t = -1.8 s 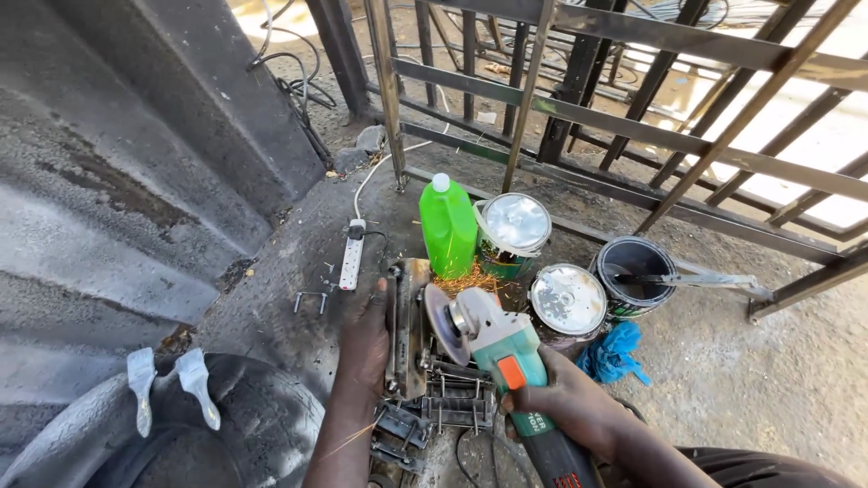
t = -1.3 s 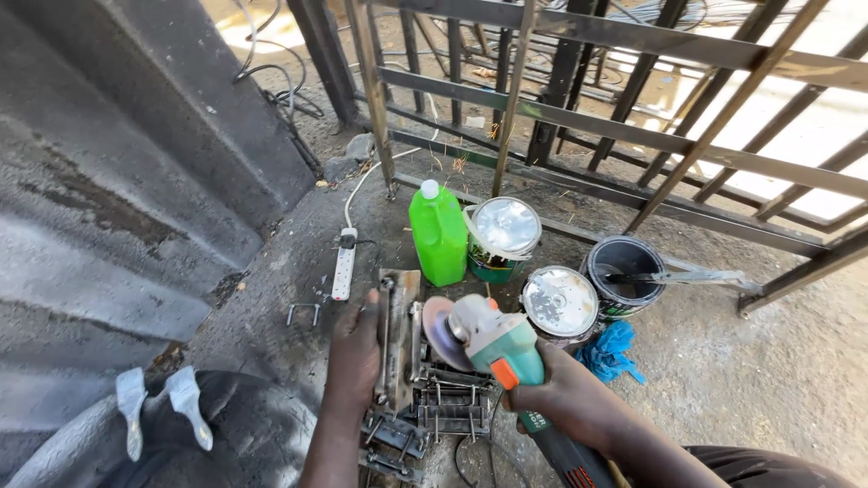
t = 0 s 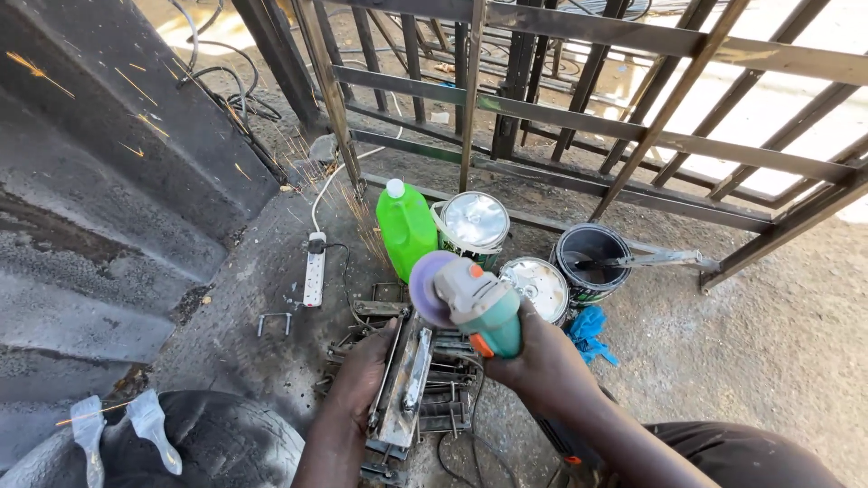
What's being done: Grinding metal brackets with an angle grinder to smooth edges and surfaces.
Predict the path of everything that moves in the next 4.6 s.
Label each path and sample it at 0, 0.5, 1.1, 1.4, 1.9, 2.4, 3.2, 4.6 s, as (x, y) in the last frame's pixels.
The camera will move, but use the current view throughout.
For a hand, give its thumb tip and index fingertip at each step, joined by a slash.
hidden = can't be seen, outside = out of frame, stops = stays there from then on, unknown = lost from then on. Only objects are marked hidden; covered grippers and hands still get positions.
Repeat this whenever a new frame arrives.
teal and grey angle grinder: (488, 312) (470, 337) (481, 326) (485, 325) (472, 357) (471, 392) (474, 393) (466, 381)
steel bracket with welded rods: (404, 380) (382, 347) (386, 356) (393, 356) (374, 345) (348, 337) (352, 337) (300, 324)
left hand: (400, 324)/(417, 337) (357, 306)/(382, 325) (376, 315)/(388, 336) (377, 309)/(397, 328) (342, 305)/(365, 306) (321, 298)/(346, 309) (335, 308)/(349, 311) (243, 314)/(285, 304)
right hand: (490, 365)/(495, 311) (476, 390)/(478, 344) (494, 384)/(494, 326) (494, 382)/(499, 326) (494, 414)/(491, 364) (508, 450)/(458, 392) (517, 450)/(467, 396) (490, 440)/(486, 383)

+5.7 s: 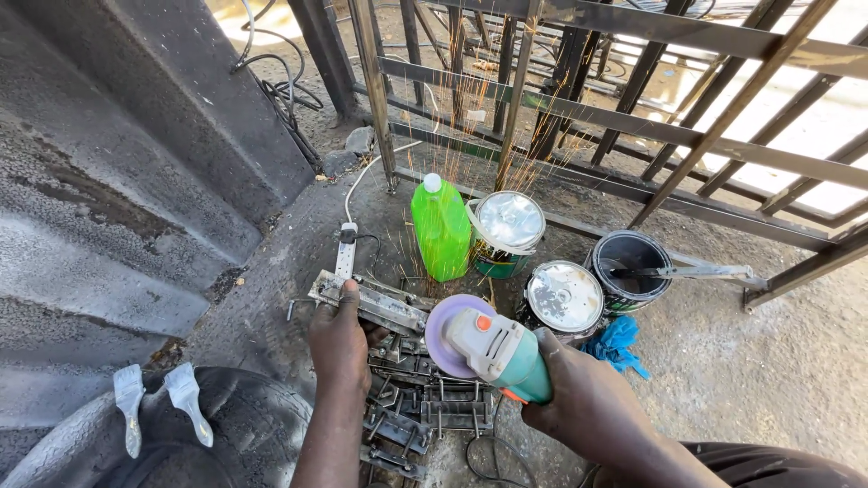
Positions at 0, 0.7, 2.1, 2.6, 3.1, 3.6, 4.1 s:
teal and grey angle grinder: (505, 355) (506, 353) (537, 300) (539, 297) (528, 306) stops
steel bracket with welded rods: (369, 305) (384, 305) (430, 325) (442, 320) (446, 328) (444, 331) (443, 337)
left hand: (347, 283)/(332, 303) (360, 282)/(375, 302) (444, 334)/(437, 308) (452, 340)/(440, 306) (455, 342)/(440, 300) (450, 353)/(428, 309) (443, 364)/(423, 320)
right hand: (528, 414)/(537, 361) (525, 414)/(537, 359) (544, 363)/(570, 313) (541, 359)/(565, 321) (536, 367)/(552, 323) (541, 363)/(558, 323) (543, 369)/(558, 320)

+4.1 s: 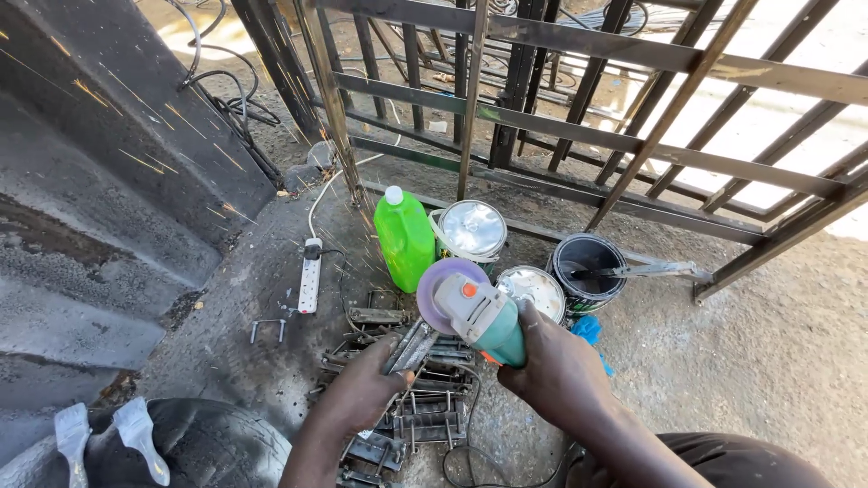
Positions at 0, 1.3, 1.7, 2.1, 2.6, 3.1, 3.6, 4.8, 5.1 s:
teal and grey angle grinder: (488, 319) (479, 326) (470, 346) (469, 353) (465, 355) (482, 330) (493, 313) (546, 284) (539, 288)
steel bracket with welded rods: (410, 350) (390, 341) (379, 339) (358, 325) (359, 322) (362, 341) (402, 364) (309, 286) (365, 309)
left hand: (409, 377)/(389, 334) (341, 301)/(348, 300) (361, 312)/(365, 325) (338, 304)/(342, 321) (344, 305)/(348, 315) (311, 305)/(342, 309) (369, 304)/(405, 319) (313, 314)/(307, 293) (355, 301)/(352, 287)
right hand: (508, 375)/(519, 325) (490, 386)/(507, 329) (491, 398)/(503, 346) (488, 408)/(501, 368) (485, 412)/(498, 367) (488, 393)/(502, 345) (492, 370)/(507, 323) (524, 324)/(533, 294) (518, 329)/(527, 297)

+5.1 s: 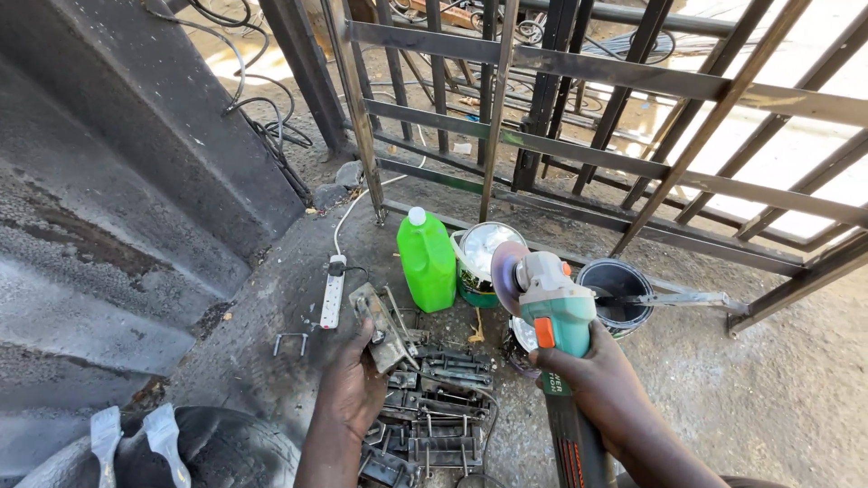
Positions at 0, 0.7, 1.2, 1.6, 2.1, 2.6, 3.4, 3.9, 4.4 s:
teal and grey angle grinder: (556, 314) (493, 350) (487, 359) (481, 379) (488, 365) (487, 368) (500, 349) (511, 329) (511, 332)
steel bracket with welded rods: (382, 328) (377, 335) (401, 345) (379, 333) (406, 350) (398, 347) (379, 355) (407, 371) (426, 374)
left hand: (373, 321)/(371, 306) (353, 309)/(355, 350) (391, 316)/(377, 361) (364, 313)/(378, 339) (391, 316)/(397, 346) (382, 317)/(393, 353) (341, 314)/(375, 327) (378, 321)/(402, 338) (389, 320)/(412, 332)
right hand: (534, 356)/(545, 323) (494, 407)/(513, 370) (498, 417)/(521, 383) (503, 437)/(515, 390) (502, 420)/(517, 367) (504, 423)/(515, 366) (506, 413)/(509, 359) (500, 389)/(508, 345) (509, 392)/(519, 347)

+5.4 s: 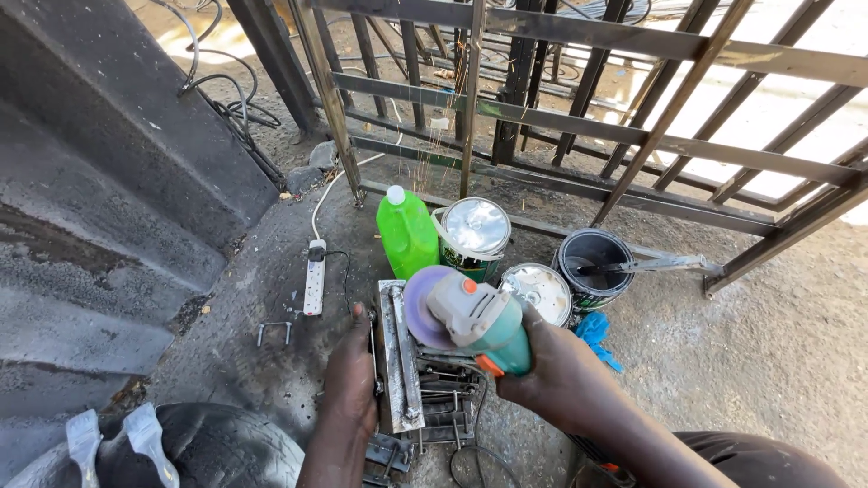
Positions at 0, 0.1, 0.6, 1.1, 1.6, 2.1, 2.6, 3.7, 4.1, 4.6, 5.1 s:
teal and grey angle grinder: (488, 324) (488, 339) (486, 355) (485, 345) (473, 410) (486, 372) (496, 330) (518, 302) (538, 286) (485, 347) (488, 344)
steel bracket with welded rods: (397, 355) (394, 355) (389, 352) (390, 354) (343, 340) (384, 351) (390, 350) (423, 390) (410, 357) (357, 316) (320, 319)
left hand: (363, 311)/(367, 313) (356, 305)/(359, 310) (350, 301)/(358, 315) (353, 300)/(354, 310) (296, 299)/(324, 306) (346, 299)/(370, 307) (347, 300)/(394, 319) (411, 316)/(436, 337) (390, 308)/(416, 322) (331, 299)/(345, 312) (266, 303)/(303, 298)
right hand: (501, 385)/(501, 312) (508, 403)/(500, 345) (512, 415)/(505, 362) (512, 408)/(497, 351) (519, 465)/(495, 416) (523, 432)/(517, 376) (513, 392)/(517, 336) (525, 367)/(531, 303) (532, 345)/(546, 307) (500, 410)/(496, 352) (500, 406)/(497, 341)

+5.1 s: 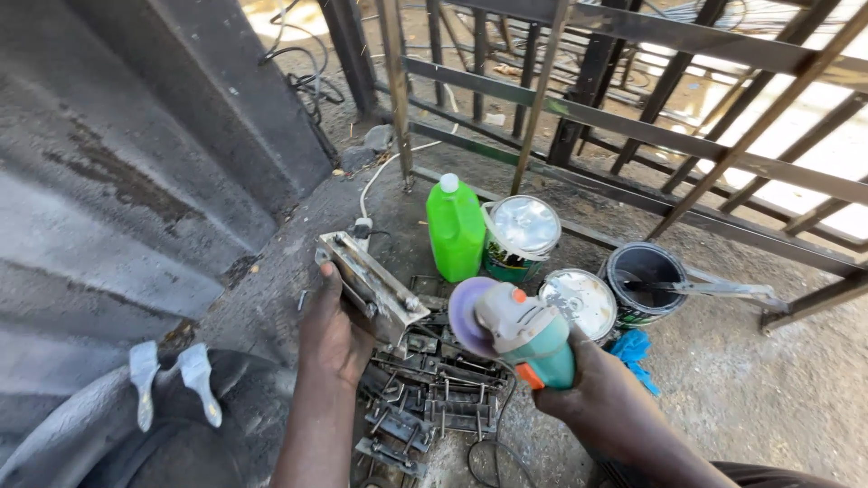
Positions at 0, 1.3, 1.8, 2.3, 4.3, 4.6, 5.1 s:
teal and grey angle grinder: (532, 338) (597, 408) (586, 399) (578, 392) (494, 386) (491, 391) (504, 383)
steel bracket with welded rods: hidden hidden (444, 400) (420, 360) (408, 362) (404, 359) (414, 365)
left hand: (327, 264)/(358, 266) (418, 415)/(423, 421) (455, 420)/(458, 392) (410, 359)/(413, 360) (377, 305)/(414, 316) (371, 304)/(407, 313) (393, 309)/(392, 312)
right hand: (538, 399)/(540, 337) (589, 438)/(570, 453) unknown

